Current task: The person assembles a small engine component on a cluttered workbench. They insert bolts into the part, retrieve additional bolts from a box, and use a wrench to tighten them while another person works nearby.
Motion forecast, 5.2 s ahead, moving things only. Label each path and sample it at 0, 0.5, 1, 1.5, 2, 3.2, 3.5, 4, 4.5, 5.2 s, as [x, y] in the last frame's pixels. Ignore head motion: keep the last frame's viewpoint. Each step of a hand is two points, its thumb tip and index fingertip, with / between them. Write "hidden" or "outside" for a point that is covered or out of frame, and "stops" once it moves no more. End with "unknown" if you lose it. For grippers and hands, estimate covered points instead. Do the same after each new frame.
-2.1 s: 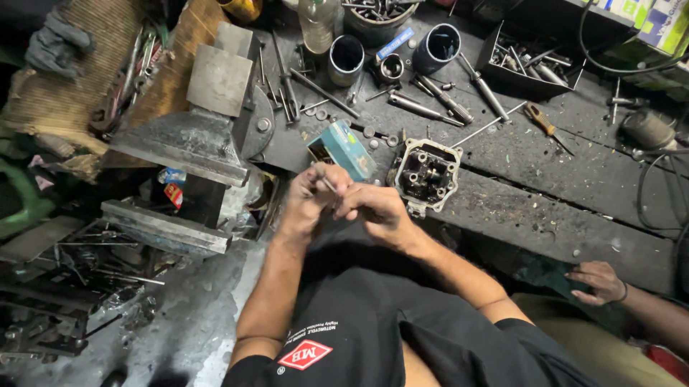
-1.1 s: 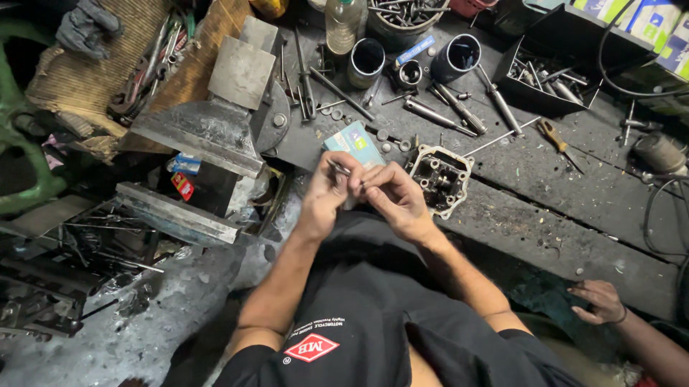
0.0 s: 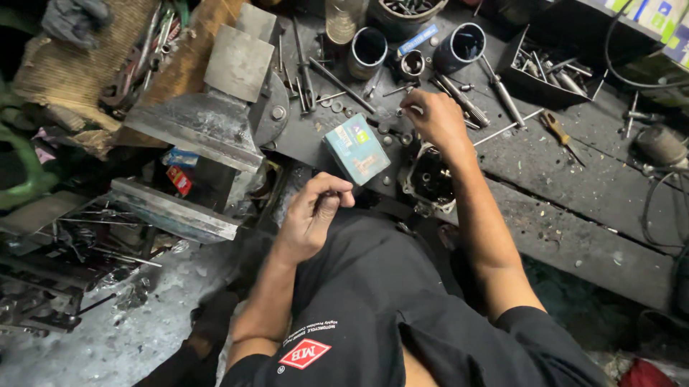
small metal valve guide sleeve: [328, 195] [324, 197] [323, 135] [328, 138] [336, 148] [363, 167] [363, 161] [343, 134] [343, 120] hidden
thin steel engine valve: [415, 109] [407, 95] [389, 115] [371, 136] [352, 158] [374, 178] [375, 177] [370, 158] [363, 142] hidden
left hand: [336, 198]/[343, 185] [335, 194]/[336, 186] [325, 143]/[323, 130] [319, 142]/[326, 130] [333, 152]/[337, 140] [347, 163]/[357, 162] [373, 173]/[359, 161] [360, 148]/[368, 151] [349, 129]/[345, 118] [358, 201]/[407, 147]
right hand: [402, 112]/[405, 103] [385, 89]/[382, 79] [365, 163]/[361, 147] [374, 153]/[362, 159] [355, 165]/[350, 156] [380, 190]/[376, 197] [393, 194]/[384, 199] [387, 178]/[381, 187] [372, 154]/[368, 160] [382, 149]/[390, 157]

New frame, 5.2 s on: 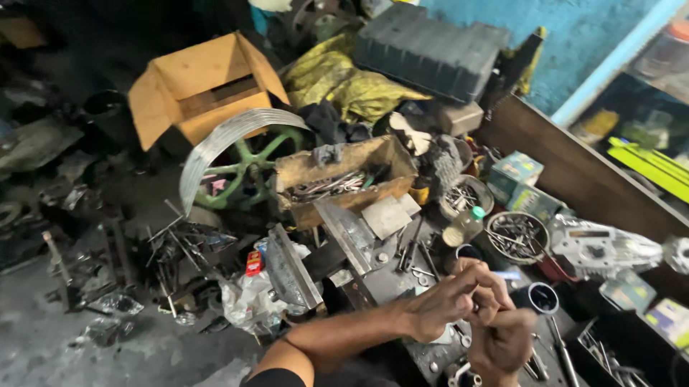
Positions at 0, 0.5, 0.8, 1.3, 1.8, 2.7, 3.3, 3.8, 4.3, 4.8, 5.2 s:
small metal valve guide sleeve: hidden hidden hidden [487, 253] [487, 253] [489, 279] [502, 289] [504, 324] [486, 312] [522, 356] [473, 326]
thin steel engine valve: hidden hidden hidden [497, 292] [500, 293] [503, 319] [512, 332] [501, 344] [489, 338] [542, 356] hidden
left hand: [463, 301]/[498, 299] [490, 357]/[509, 356] [480, 244]/[488, 240] [487, 254]/[494, 248] [484, 249]/[493, 248] [490, 278]/[495, 275] [503, 300]/[509, 303] [507, 322]/[503, 322] [492, 332]/[492, 321] [519, 372]/[534, 348] outside
right hand: [470, 305]/[473, 312] [477, 293]/[481, 280] [492, 302]/[490, 295] [506, 324]/[497, 323] [509, 320]/[503, 321] [513, 346]/[500, 348] [530, 365]/[510, 364] [500, 351]/[495, 356] [500, 362]/[494, 360] [513, 350]/[561, 356] [503, 329]/[528, 320]

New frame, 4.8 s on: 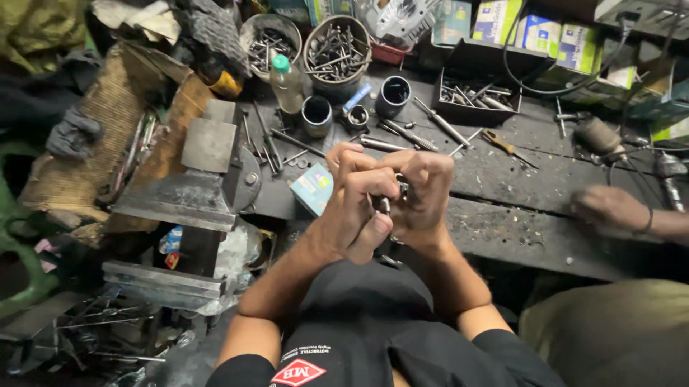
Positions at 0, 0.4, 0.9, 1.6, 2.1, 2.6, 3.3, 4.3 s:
small metal valve guide sleeve: [382, 204] [336, 206] [292, 208] hidden hidden hidden hidden [440, 209]
teal cardboard parts box: [314, 189] [314, 189] [314, 189] [316, 187] [317, 186] [425, 151] [496, 172] [498, 176]
left hand: [387, 223]/[388, 186] [413, 263]/[404, 244] [312, 194]/[300, 200] [304, 196]/[287, 190] [284, 195]/[282, 190] [270, 192]/[265, 195] [356, 201]/[349, 199] [387, 224]/[374, 205]
right hand: [376, 201]/[415, 166] [371, 167]/[382, 143] [363, 189]/[368, 176] [320, 221]/[317, 205] [319, 224]/[317, 198] [424, 169]/[452, 155] [476, 184]/[482, 186] [433, 210]/[439, 206]

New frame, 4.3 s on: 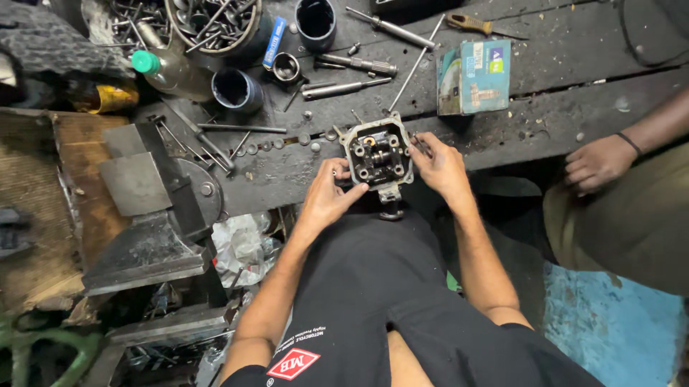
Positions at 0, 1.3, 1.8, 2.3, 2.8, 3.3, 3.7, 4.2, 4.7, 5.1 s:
small metal valve guide sleeve: [418, 142] hidden [436, 183] hidden hidden hidden hidden hidden hidden hidden
small engine cylinder head: [378, 154] [374, 158] [374, 158] [381, 154] [377, 158] [367, 183] [383, 183] [373, 169] [373, 156] [374, 158]
left hand: [363, 185]/[343, 168] [324, 200]/[324, 156] [335, 175]/[338, 146] [355, 120]/[361, 106] [342, 128]/[343, 126] [329, 203]/[333, 200] [375, 230]/[370, 210] [379, 203]/[389, 211] [339, 189]/[339, 173] [370, 197]/[335, 147]
right hand: [410, 148]/[417, 138] [366, 171]/[361, 157] [433, 180]/[429, 177] [420, 194]/[418, 191] [392, 212]/[397, 211] [436, 177]/[430, 153] [403, 119]/[397, 116] [361, 106]/[362, 104] [399, 111]/[399, 103] [408, 148]/[406, 139]

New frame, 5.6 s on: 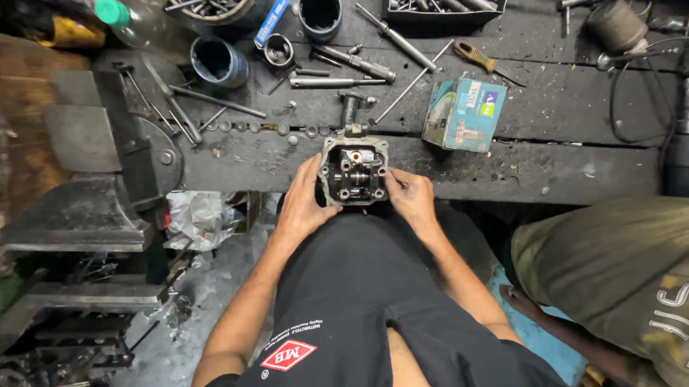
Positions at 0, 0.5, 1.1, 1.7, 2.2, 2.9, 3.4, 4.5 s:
small metal valve guide sleeve: hidden hidden [357, 129] [350, 154] [388, 146] hidden hidden [182, 345]
left hand: [339, 210]/[317, 154] [336, 203]/[315, 147] [329, 141]/[334, 127] [346, 156]/[350, 148] [326, 174]/[327, 181] [296, 171]/[300, 163] [331, 184]/[331, 173] [183, 363]/[194, 342]
right hand: [388, 173]/[389, 166] [388, 169]/[389, 163] [382, 144]/[394, 103] [370, 166]/[363, 146] [403, 154]/[399, 140] [364, 153]/[358, 142] [346, 188]/[339, 176] [187, 333]/[176, 336]

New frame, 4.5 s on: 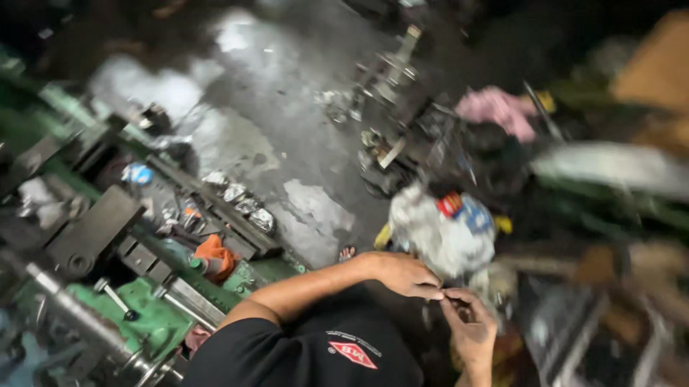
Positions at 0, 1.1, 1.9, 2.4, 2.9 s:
small metal valve guide sleeve: [441, 291] outside outside outside hidden
left hand: [439, 299]/[431, 295] outside outside outside outside
right hand: [446, 300]/[451, 292] outside outside outside outside

